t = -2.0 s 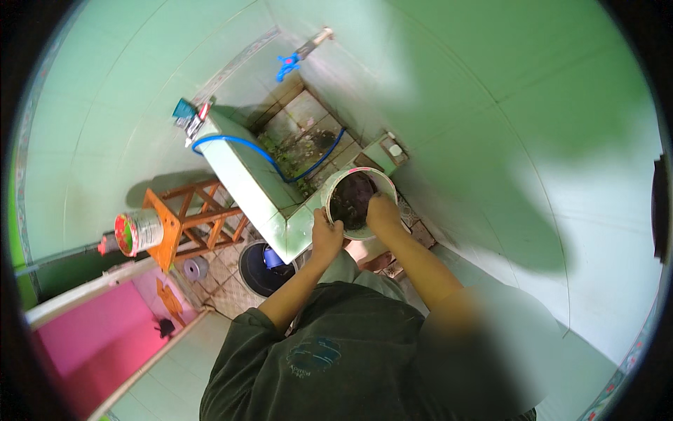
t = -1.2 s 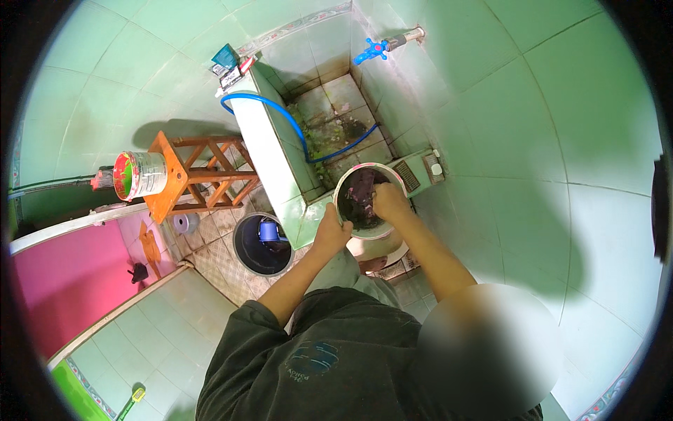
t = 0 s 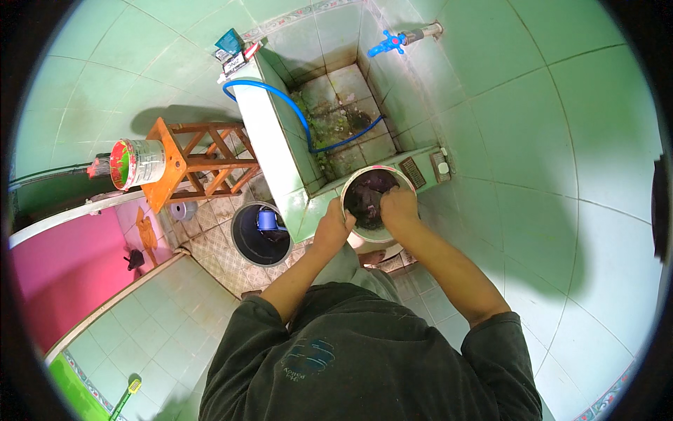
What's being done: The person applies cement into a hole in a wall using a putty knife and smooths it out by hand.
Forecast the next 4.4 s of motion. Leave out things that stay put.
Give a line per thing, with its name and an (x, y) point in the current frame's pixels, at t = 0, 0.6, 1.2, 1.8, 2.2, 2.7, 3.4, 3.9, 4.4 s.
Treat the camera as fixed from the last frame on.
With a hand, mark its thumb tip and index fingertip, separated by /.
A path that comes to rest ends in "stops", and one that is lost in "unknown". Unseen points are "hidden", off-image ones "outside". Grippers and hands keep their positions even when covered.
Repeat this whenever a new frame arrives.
white bucket of cement: (379, 203) (379, 202) (381, 200) (391, 202) (387, 197) (380, 196) (385, 207) (406, 230) (406, 230)
putty knife: (376, 202) (373, 201) (366, 205) (356, 207) (354, 198) (361, 187) (389, 220) (492, 287) outside
left hand: (349, 213)/(343, 202) (349, 212)/(342, 200) (347, 213)/(340, 200) (355, 175)/(347, 182) (343, 177)/(338, 186) (341, 178)/(337, 187) (341, 177)/(338, 183) (325, 162)/(323, 151) (460, 207)/(452, 203)
right hand: (388, 205)/(390, 204) (383, 212)/(384, 209) (357, 213)/(355, 214) (353, 212)/(356, 215) (346, 195)/(345, 201) (360, 185)/(357, 189) (390, 240)/(398, 222) (478, 319)/(501, 296) outside

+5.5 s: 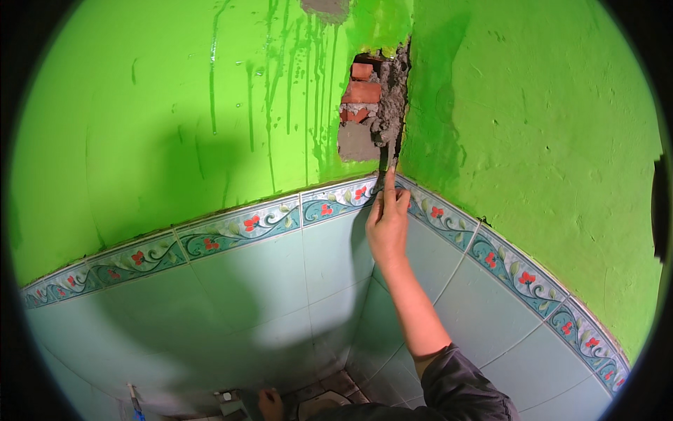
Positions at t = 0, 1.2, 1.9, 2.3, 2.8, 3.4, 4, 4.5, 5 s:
putty knife: (391, 163) (381, 168) (382, 177) (389, 192) (366, 162) (380, 170) (391, 181) (393, 175) (251, 351)
left hand: (275, 392)/(270, 388) (298, 389)/(293, 388) (301, 389)/(294, 383) (299, 389)/(290, 386) (295, 390)/(287, 383) (291, 394)/(285, 388) (295, 394)/(290, 390) (295, 394)/(289, 391) outside
right hand: (378, 201)/(392, 169) (371, 202)/(379, 173) (376, 211)/(381, 183) (381, 220)/(389, 195) (358, 195)/(369, 167) (375, 203)/(384, 175) (385, 211)/(392, 189) (387, 214)/(394, 189) (280, 366)/(255, 350)

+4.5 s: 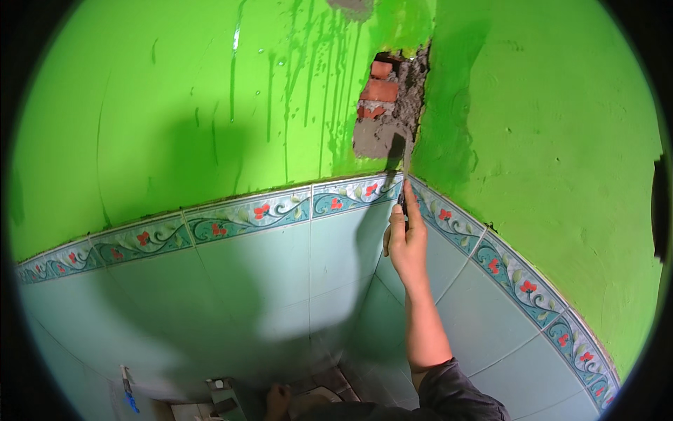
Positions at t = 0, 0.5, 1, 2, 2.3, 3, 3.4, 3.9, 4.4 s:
putty knife: (406, 176) (250, 340) outside outside outside outside outside stops
left hand: (288, 386)/(283, 383) (267, 415)/(266, 418) outside outside outside outside outside stops
right hand: (397, 214)/(406, 190) (278, 357)/(255, 340) (233, 420)/(233, 417) outside outside outside outside outside outside

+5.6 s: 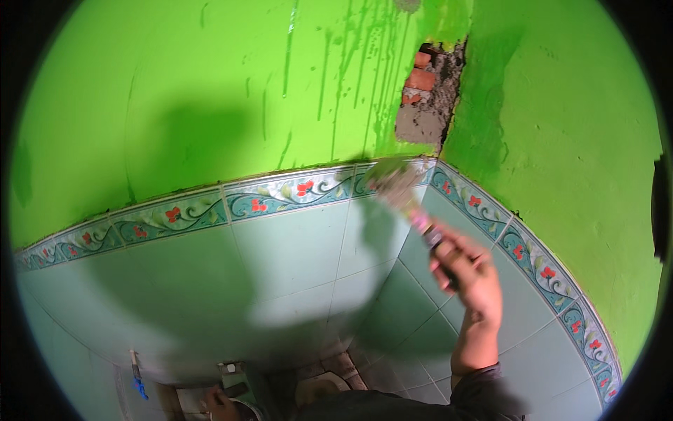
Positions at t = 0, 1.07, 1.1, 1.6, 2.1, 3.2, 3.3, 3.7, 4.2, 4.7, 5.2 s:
putty knife: (417, 216) (438, 136) (438, 137) (439, 131) (441, 127) (444, 134) (440, 136) (437, 146) (435, 154) (437, 160) (425, 159)
left hand: (219, 395)/(212, 391) (280, 371)/(279, 367) (280, 371)/(280, 367) (285, 374)/(284, 371) (291, 372)/(290, 369) (294, 372)/(292, 370) (293, 374)/(291, 372) (294, 373)/(292, 371) (299, 374)/(296, 371) stops
right hand: (437, 250)/(428, 225) (436, 173)/(438, 144) (436, 173)/(438, 144) (443, 157)/(442, 137) (447, 152)/(446, 135) (448, 153)/(447, 139) (444, 155)/(444, 143) (436, 167)/(442, 153) (432, 176)/(440, 159) (434, 183)/(442, 166) (419, 182)/(430, 163)

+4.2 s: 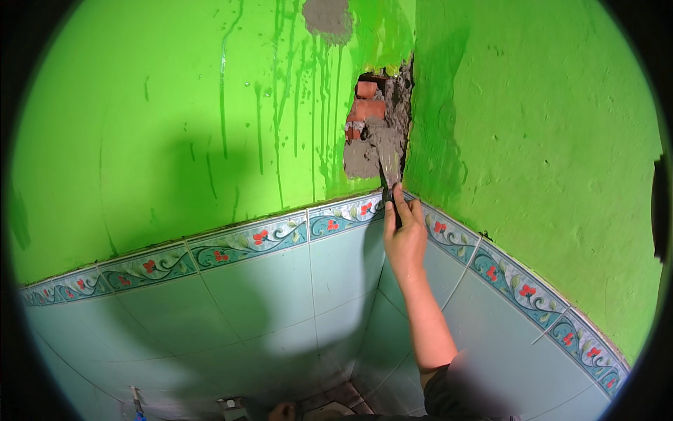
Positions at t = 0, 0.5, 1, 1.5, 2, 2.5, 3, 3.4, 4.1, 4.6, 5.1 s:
putty knife: (392, 183) (394, 189) (381, 191) (369, 207) (367, 199) (391, 185) (391, 199) (389, 214) (372, 231) (303, 301) (253, 420)
left hand: (293, 407)/(291, 404) (294, 407)/(294, 405) (295, 409)/(293, 408) (300, 407)/(299, 405) (300, 410)/(297, 407) (300, 408)/(298, 405) (300, 410)/(298, 408) (301, 408)/(298, 407) (302, 408)/(301, 408) (287, 417)/(285, 415) outside
right hand: (391, 206)/(399, 188) (394, 214)/(401, 194) (377, 216)/(387, 195) (371, 237)/(379, 213) (366, 226)/(375, 203) (389, 209)/(399, 189) (388, 222)/(397, 204) (386, 240)/(393, 221) (377, 259)/(381, 237) (328, 335)/(317, 307) (261, 414)/(256, 411)

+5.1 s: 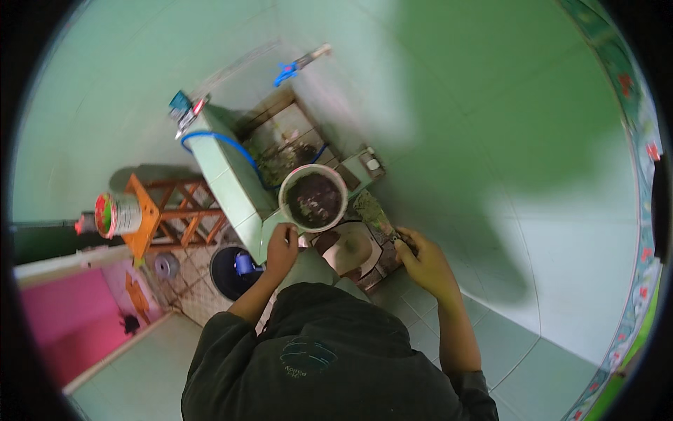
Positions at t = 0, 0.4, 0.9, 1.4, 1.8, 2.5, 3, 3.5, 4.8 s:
putty knife: (386, 228) (330, 199) (328, 199) (335, 203) (328, 205) (326, 210) (322, 217) (316, 210) (323, 191)
left hand: (294, 229)/(293, 226) (287, 212)/(284, 206) (291, 207)/(285, 199) (291, 209)/(286, 200) (292, 209)/(286, 200) (289, 211)/(285, 201) (288, 213)/(284, 202) (287, 212)/(288, 205) (292, 204)/(289, 195)
right hand: (402, 242)/(399, 229) (338, 202)/(341, 199) (332, 191)/(333, 189) (337, 203)/(339, 200) (333, 208)/(337, 207) (330, 211)/(337, 208) (320, 219)/(325, 219) (309, 211)/(310, 216) (330, 196)/(331, 192)

